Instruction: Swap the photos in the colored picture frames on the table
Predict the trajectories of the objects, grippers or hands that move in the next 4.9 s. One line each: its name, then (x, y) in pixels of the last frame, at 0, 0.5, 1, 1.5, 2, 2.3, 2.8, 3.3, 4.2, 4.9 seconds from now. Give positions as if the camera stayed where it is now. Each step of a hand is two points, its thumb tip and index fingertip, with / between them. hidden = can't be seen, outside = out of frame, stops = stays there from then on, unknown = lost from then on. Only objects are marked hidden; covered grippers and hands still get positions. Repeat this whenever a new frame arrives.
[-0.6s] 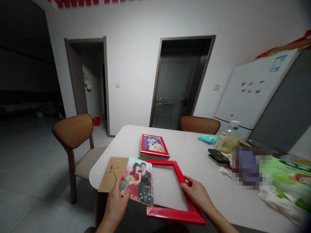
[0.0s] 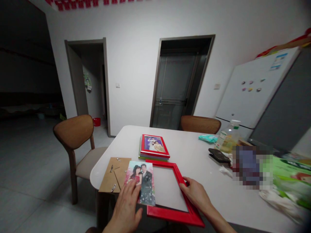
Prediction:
red picture frame: (167, 190) (167, 188) (167, 190) (168, 188) (165, 187) (165, 186) (162, 186) (158, 185) (158, 185) (154, 181)
photo of couple in red dress and dark suit: (140, 183) (135, 163) (173, 188) (169, 184) (164, 183) (164, 184) (162, 184) (158, 183) hidden hidden
brown backing board with stand: (116, 174) (116, 174) (116, 174) (116, 174) (116, 174) (116, 174) (116, 174) (117, 176) (158, 184) (153, 181)
left hand: (136, 207)/(141, 185) (132, 169)/(135, 164) (156, 202)/(152, 181) (158, 220)/(157, 193) (159, 221)/(157, 201) (157, 221)/(157, 197) (145, 210)/(154, 202) (111, 197)/(114, 179) (153, 204)/(154, 198) (151, 215)/(149, 199)
right hand: (182, 182)/(181, 178) (166, 177)/(161, 174) (182, 179)/(174, 172) (178, 176)/(171, 170) (174, 176)/(173, 176) (176, 177)/(175, 171) (177, 181)/(174, 173) (134, 184)/(134, 174) (175, 201)/(166, 188) (166, 198)/(160, 190)

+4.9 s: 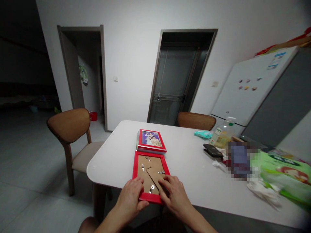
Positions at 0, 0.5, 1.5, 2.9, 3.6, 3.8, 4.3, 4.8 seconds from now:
red picture frame: (151, 175) (152, 176) (153, 176) (152, 180) (153, 181) (154, 180) (176, 168) (200, 175)
brown backing board with stand: (151, 174) (152, 174) (153, 176) (152, 179) (153, 180) (154, 179) (175, 164) hidden
left hand: (147, 206)/(146, 191) (148, 204)/(146, 187) (147, 205)/(145, 183) (145, 209)/(143, 184) (148, 217)/(147, 189) (152, 213)/(154, 191) (175, 190)/(170, 177) (188, 189)/(186, 173)
right hand: (162, 191)/(157, 183) (154, 199)/(149, 195) (163, 171)/(160, 172) (146, 161)/(145, 163) (151, 155)/(151, 159) (162, 156)/(161, 157) (172, 173)/(167, 170) (209, 170)/(205, 168)

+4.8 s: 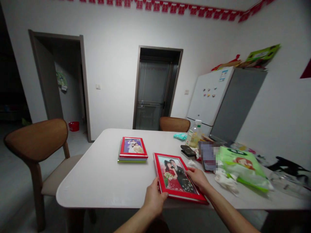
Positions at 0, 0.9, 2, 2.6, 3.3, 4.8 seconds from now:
red picture frame: (176, 177) (174, 175) (134, 188) (132, 188) stops
left hand: (165, 193)/(164, 176) (128, 169)/(128, 166) (148, 216)/(152, 203) (121, 225)/(124, 209) (122, 223)/(124, 198) (120, 224)/(123, 204)
right hand: (184, 169)/(181, 168) (134, 159)/(133, 152) (146, 182)/(140, 177) (144, 182)/(140, 179) (130, 205)/(126, 207) (133, 194)/(133, 185)

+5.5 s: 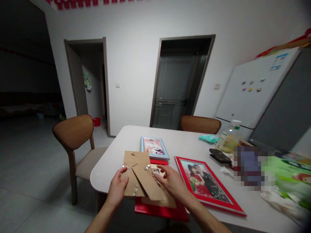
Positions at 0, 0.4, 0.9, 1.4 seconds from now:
red picture frame: (159, 189) (157, 185) (161, 183) (160, 187)
purple wedding photo: (163, 188) (157, 184) (157, 176) (134, 180)
brown backing board with stand: (139, 174) (125, 177) (119, 178) (119, 178)
left hand: (129, 176)/(127, 169) (114, 177)/(113, 171) (168, 199)/(169, 179) (122, 186)/(122, 175)
right hand: (158, 175)/(157, 167) (173, 182)/(171, 170) (168, 170)/(171, 160) (175, 178)/(175, 169)

